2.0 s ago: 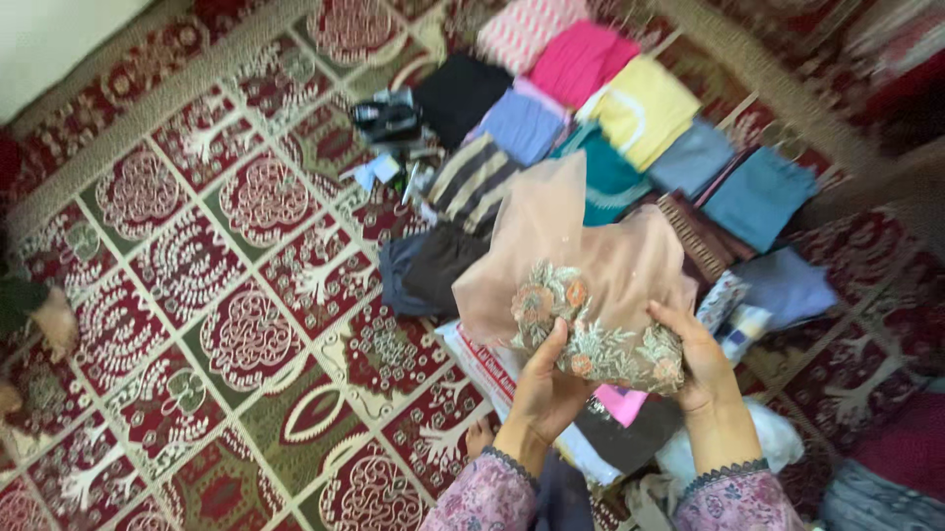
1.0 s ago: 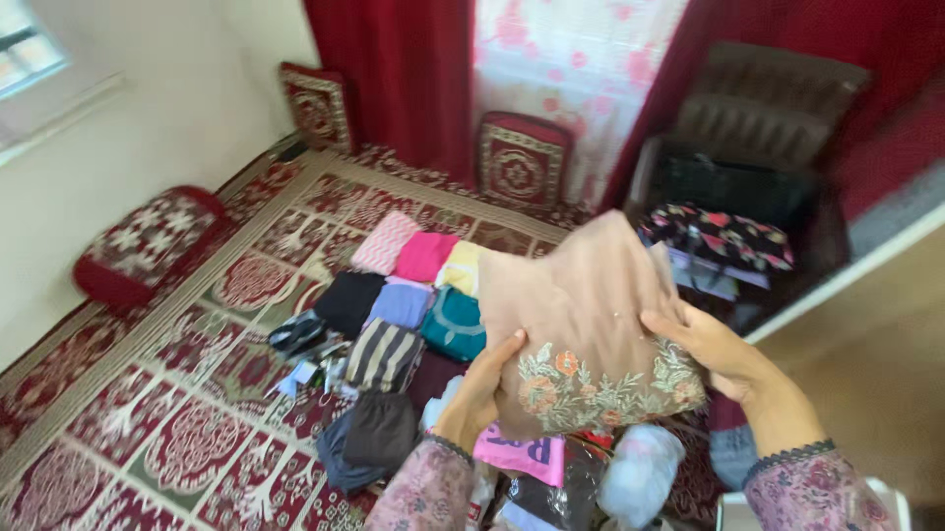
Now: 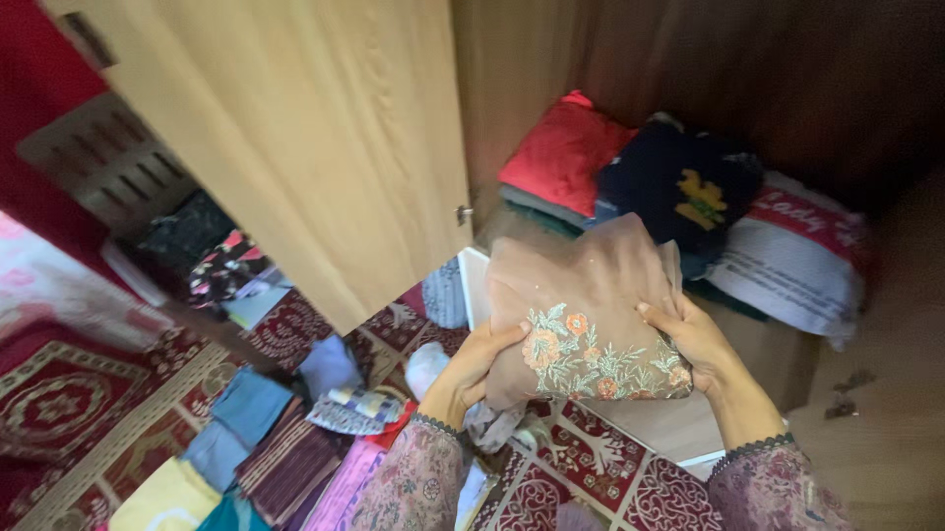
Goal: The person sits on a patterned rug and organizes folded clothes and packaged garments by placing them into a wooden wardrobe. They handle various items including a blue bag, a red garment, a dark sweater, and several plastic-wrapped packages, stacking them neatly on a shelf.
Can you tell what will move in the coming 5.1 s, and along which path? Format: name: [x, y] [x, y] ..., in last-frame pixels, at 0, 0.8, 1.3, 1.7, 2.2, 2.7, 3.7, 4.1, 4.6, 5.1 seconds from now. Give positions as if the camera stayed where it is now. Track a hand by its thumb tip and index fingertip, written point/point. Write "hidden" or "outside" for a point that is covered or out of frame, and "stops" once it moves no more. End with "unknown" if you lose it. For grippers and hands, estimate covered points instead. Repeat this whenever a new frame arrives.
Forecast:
peach embroidered folded garment: [586, 317] [832, 287] [853, 293] [911, 188] [826, 248] [837, 251] [828, 259] [820, 251] stops
left hand: [527, 330]/[540, 313] [767, 255]/[772, 238] [786, 246]/[786, 246] [822, 185]/[827, 184] [775, 270]/[773, 262] [758, 262]/[766, 266] [762, 293]/[757, 287] [784, 288]/[780, 287] [776, 245]/[777, 236] [642, 282]/[635, 270]
right hand: [643, 308]/[640, 287] [915, 302]/[899, 306] [924, 309]/[922, 296] outside [848, 308]/[884, 289] [889, 289]/[891, 304] [847, 305]/[828, 305] [817, 281]/[810, 280] [792, 254]/[792, 249] [658, 276]/[653, 267]

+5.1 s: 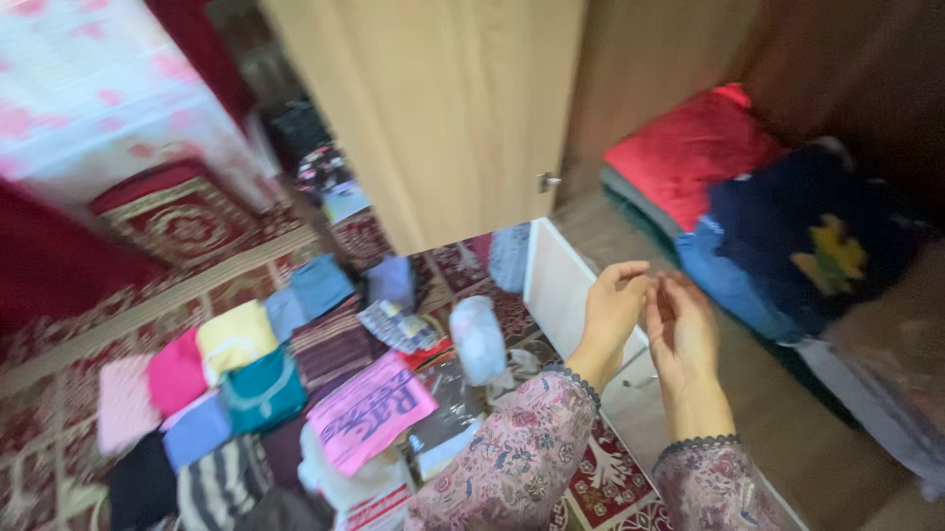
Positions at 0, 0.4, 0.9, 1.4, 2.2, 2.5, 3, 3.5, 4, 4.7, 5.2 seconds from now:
white plastic-wrapped package: [328, 469] [328, 469] [328, 469] [328, 469] [328, 469] [328, 469] [313, 449] [302, 460] [250, 442] [197, 388] [236, 402]
left hand: [642, 282]/[644, 268] [421, 293]/[418, 273] [155, 388]/[167, 357] [110, 468]/[128, 452] [340, 477]/[343, 472] [332, 454]/[320, 458] [327, 462]/[333, 461] [283, 481]/[299, 476] [239, 476]/[250, 467] [169, 394]/[190, 369] [208, 370]/[239, 344]
right hand: [672, 285]/[673, 275] [455, 283]/[463, 269] [218, 357]/[234, 337] [212, 402]/[218, 391] [346, 460]/[346, 462] [364, 459]/[367, 471] [350, 441]/[344, 444] [322, 463]/[327, 456] [269, 439]/[275, 428] [245, 356]/[257, 336] [336, 373]/[337, 344]

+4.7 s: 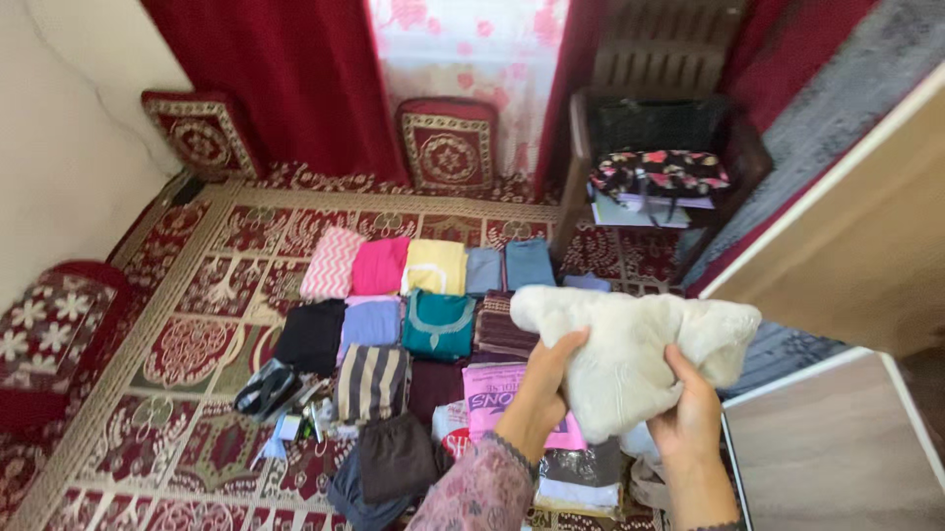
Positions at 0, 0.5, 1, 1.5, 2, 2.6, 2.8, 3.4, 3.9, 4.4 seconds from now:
white plastic-wrapped package: [628, 351] [797, 427] outside outside outside outside outside outside hidden outside
left hand: [583, 336]/[585, 319] [726, 363]/[739, 350] outside outside outside outside outside outside outside outside
right hand: [671, 347]/[664, 328] [922, 471]/[886, 427] outside unknown

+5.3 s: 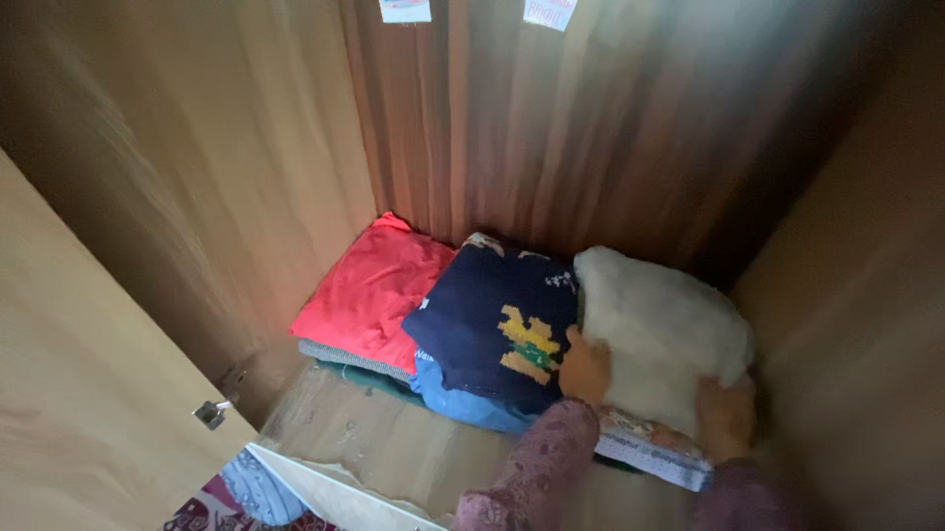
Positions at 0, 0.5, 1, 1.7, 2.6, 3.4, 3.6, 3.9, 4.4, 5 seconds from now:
left hand: [602, 343]/[573, 325] [643, 383]/[643, 343] [651, 423]/[640, 385] [605, 496]/[602, 451] outside/[432, 518] outside unknown
right hand: [705, 380]/[735, 383] [677, 360]/[716, 345] [683, 386]/[675, 380] [648, 472]/[658, 446] outside/[548, 483] outside outside unknown

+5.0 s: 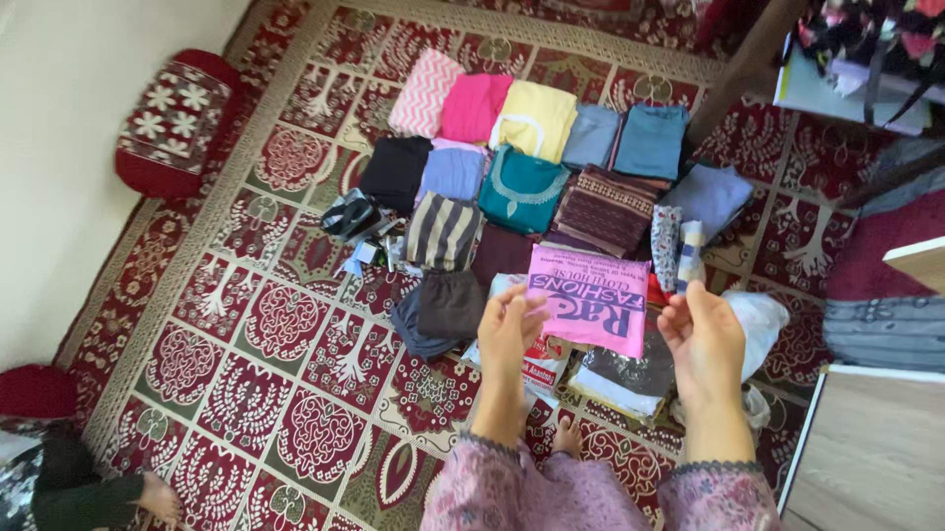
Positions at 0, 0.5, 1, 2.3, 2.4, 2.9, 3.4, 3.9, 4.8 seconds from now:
pink printed Fashions bag: [588, 298] [588, 298] [589, 314] [600, 318] [597, 320] [735, 338] [756, 302] [678, 300] [741, 448]
left hand: [518, 296]/[524, 284] [563, 383]/[566, 380] [541, 327]/[524, 321] [535, 315]/[529, 300] [522, 306]/[500, 277] [543, 256]/[546, 236] [566, 200]/[542, 236] [592, 192]/[555, 237] [772, 442]/[862, 360]
right hand: [698, 289]/[693, 298] [580, 348]/[578, 353] [553, 359]/[549, 362] [650, 326]/[629, 318] [660, 327]/[630, 308] outside outside [800, 376]/outside [767, 444]/[809, 413]

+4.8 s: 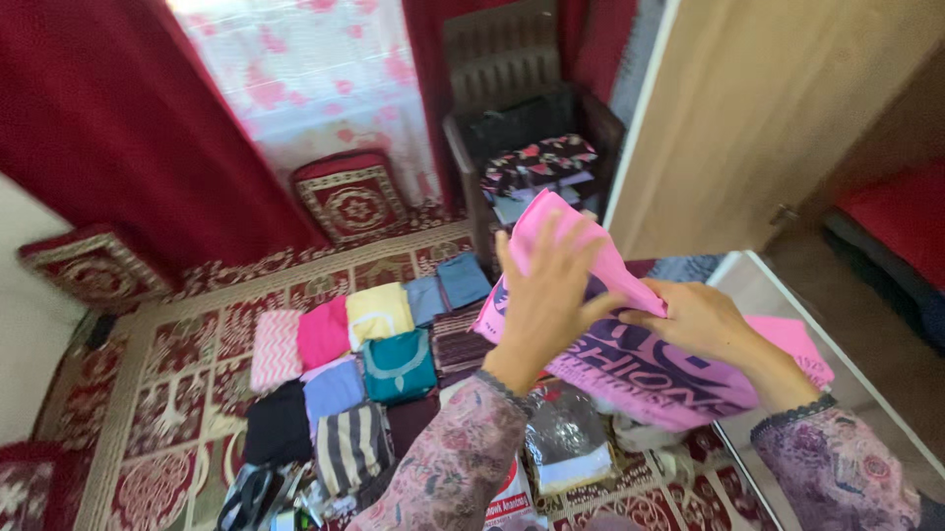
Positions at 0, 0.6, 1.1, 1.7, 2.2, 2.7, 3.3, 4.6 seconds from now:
pink printed Fashions bag: [628, 339] [820, 444] outside outside outside outside outside outside
left hand: [610, 298]/[589, 231] [787, 412]/[761, 369] outside [941, 240]/[931, 263] [888, 195]/[915, 196] outside outside outside
right hand: [626, 318]/[629, 293] [819, 425]/[798, 386] outside outside outside outside outside outside

